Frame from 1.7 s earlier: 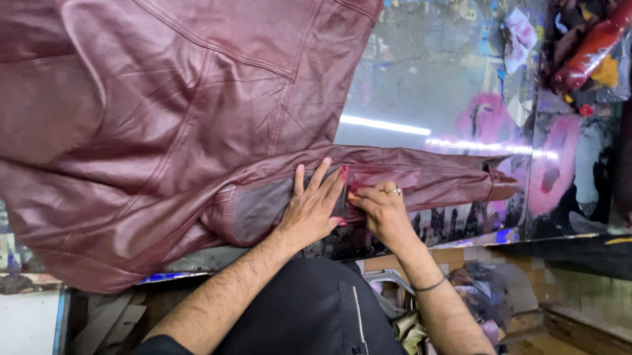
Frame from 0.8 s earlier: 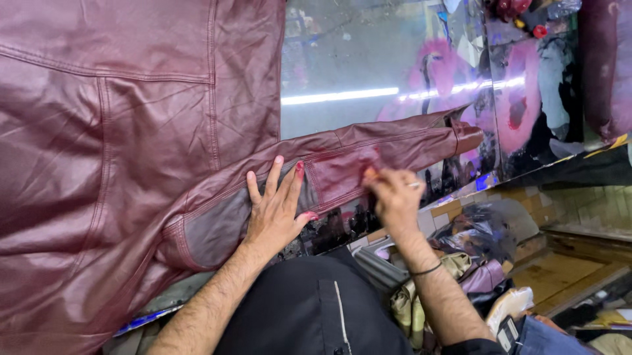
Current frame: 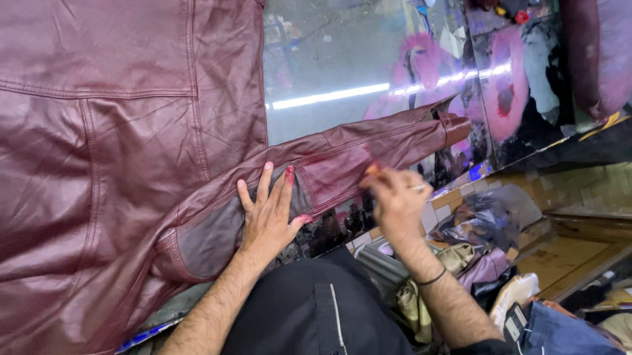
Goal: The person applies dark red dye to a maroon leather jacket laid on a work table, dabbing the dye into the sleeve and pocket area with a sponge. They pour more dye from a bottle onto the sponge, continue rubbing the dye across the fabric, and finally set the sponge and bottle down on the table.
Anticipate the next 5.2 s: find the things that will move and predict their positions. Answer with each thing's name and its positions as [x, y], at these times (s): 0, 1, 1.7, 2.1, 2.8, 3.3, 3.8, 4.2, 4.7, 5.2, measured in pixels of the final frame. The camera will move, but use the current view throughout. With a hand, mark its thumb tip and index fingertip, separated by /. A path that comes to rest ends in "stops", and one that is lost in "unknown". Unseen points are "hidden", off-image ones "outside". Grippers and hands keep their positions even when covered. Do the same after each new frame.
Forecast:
dye-stained orange sponge: [372, 172] [360, 154] [322, 163] [326, 199] [393, 156] [416, 133] [429, 161] [527, 134] [550, 122] [540, 119]
left hand: [306, 221]/[287, 169] [306, 225]/[289, 176] [309, 223]/[287, 170] [310, 227]/[288, 174] [312, 230]/[290, 176] [314, 232]/[292, 180] [317, 220]/[300, 177] [426, 140]/[430, 107] outside outside
right hand: [380, 189]/[370, 180] [368, 167]/[358, 165] [333, 176]/[319, 172] [334, 212]/[322, 207] [389, 171]/[381, 164] [414, 143]/[405, 138] [429, 178]/[429, 166] [529, 140]/[542, 130] [555, 125]/[569, 116] [549, 118]/[568, 108]

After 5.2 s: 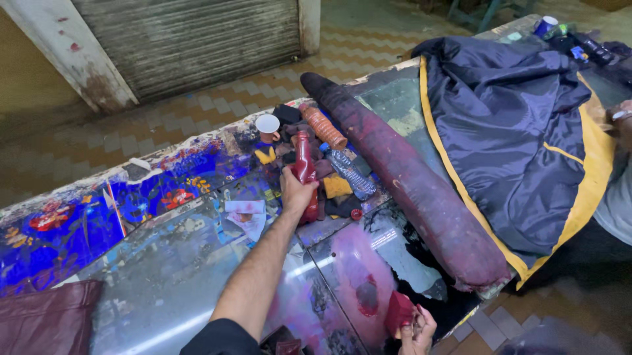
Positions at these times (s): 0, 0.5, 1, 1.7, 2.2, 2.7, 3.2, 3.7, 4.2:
red dye bottle: [305, 177] [242, 258] [212, 274] [265, 256] [275, 253] [282, 264] [291, 267] [296, 265] [305, 261]
left hand: [321, 179]/[292, 160] [258, 267]/[239, 243] [231, 283]/[210, 263] [276, 268]/[261, 243] [288, 263]/[272, 238] [299, 276]/[283, 249] [303, 281]/[300, 251] [301, 282]/[305, 251] [305, 279]/[312, 248]
right hand: [406, 312]/[426, 293] [403, 320]/[417, 302] [402, 322]/[417, 304] [403, 323]/[419, 305] [402, 326]/[418, 308] stops

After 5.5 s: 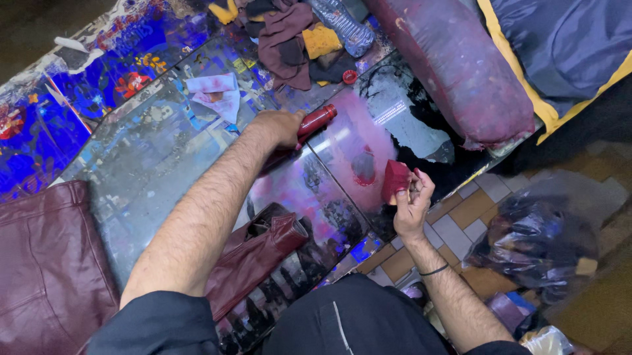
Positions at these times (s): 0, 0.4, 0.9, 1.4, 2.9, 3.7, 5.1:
dye-stained orange sponge: [396, 181] [396, 181] [394, 180] [396, 182] [371, 136] [362, 141] [346, 187]
red dye bottle: [300, 131] [301, 130] [301, 130] [304, 131] [291, 112] [277, 32] [180, 146]
left hand: [298, 148]/[301, 118] [297, 148]/[301, 116] [298, 149]/[301, 116] [299, 149]/[302, 117] [306, 129]/[310, 92] [296, 29]/[266, 5] [155, 346]/[130, 326]
right hand: [399, 185]/[418, 164] [399, 185]/[417, 164] [397, 185]/[416, 164] [399, 186]/[417, 164] [384, 116]/[366, 118] [359, 155]/[358, 140] [347, 187]/[350, 180]

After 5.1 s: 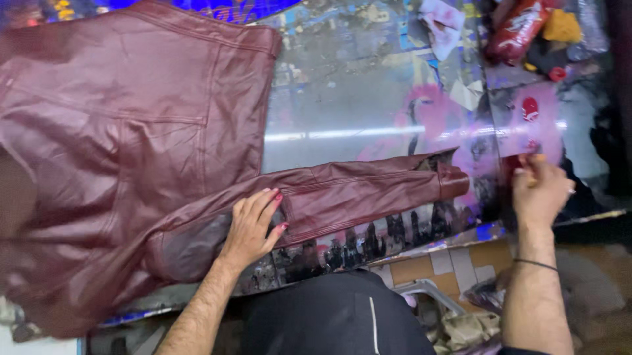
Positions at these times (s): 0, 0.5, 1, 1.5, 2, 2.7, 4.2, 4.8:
dye-stained orange sponge: [516, 168] [379, 230] [396, 205] [326, 202] [349, 197] [348, 199] [342, 181] [328, 190]
left hand: [284, 227]/[279, 196] [307, 233]/[310, 197] [303, 239]/[300, 188] [305, 241]/[302, 189] [306, 241]/[302, 188] [297, 247]/[292, 185] [284, 242]/[276, 183] [280, 243]/[270, 192]
right hand: [519, 168]/[527, 163] [381, 244]/[393, 231] [374, 215]/[372, 204] [339, 216]/[332, 203] [360, 216]/[358, 201] [335, 213]/[331, 205] [327, 198]/[323, 188] [317, 204]/[311, 195]

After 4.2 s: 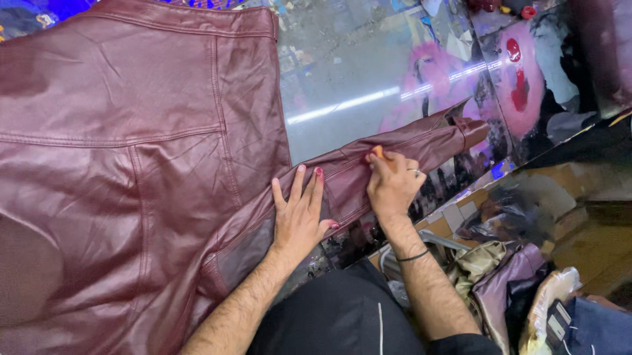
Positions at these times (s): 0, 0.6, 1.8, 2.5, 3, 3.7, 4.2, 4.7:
dye-stained orange sponge: [378, 153] [367, 165] [356, 197] [354, 212] [384, 195] [355, 176] [395, 182] [428, 163]
left hand: [336, 227]/[318, 171] [330, 229]/[313, 181] [327, 233]/[308, 177] [328, 235]/[307, 177] [329, 237]/[309, 179] [328, 235]/[305, 177] [334, 230]/[322, 175] [332, 234]/[317, 175]
right hand: [365, 174]/[360, 164] [358, 181]/[352, 174] [361, 212]/[351, 208] [366, 227]/[350, 223] [376, 215]/[368, 203] [356, 194]/[349, 181] [401, 197]/[397, 184] [421, 179]/[416, 172]

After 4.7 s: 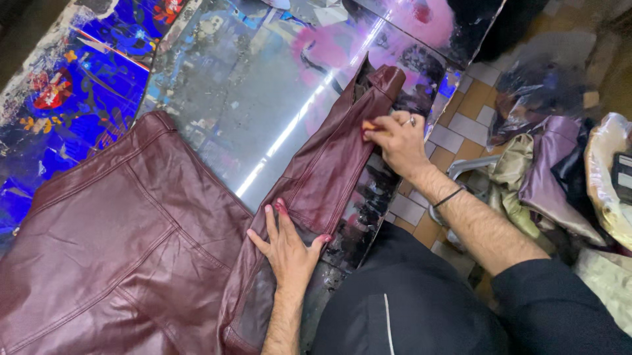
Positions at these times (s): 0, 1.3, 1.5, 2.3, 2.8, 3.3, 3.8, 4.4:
dye-stained orange sponge: [368, 127] [366, 117] [399, 124] [370, 84] [372, 108] [369, 105] [361, 139] [363, 119]
left hand: [327, 240]/[277, 204] [328, 234]/[280, 197] [323, 215]/[289, 188] [335, 121]/[321, 82] stops
right hand: [372, 145]/[363, 141] [368, 135]/[361, 128] [399, 133]/[401, 118] [378, 97]/[367, 95] [389, 107]/[376, 108] [380, 118]/[369, 118] [377, 140]/[361, 138] [371, 133]/[359, 130]

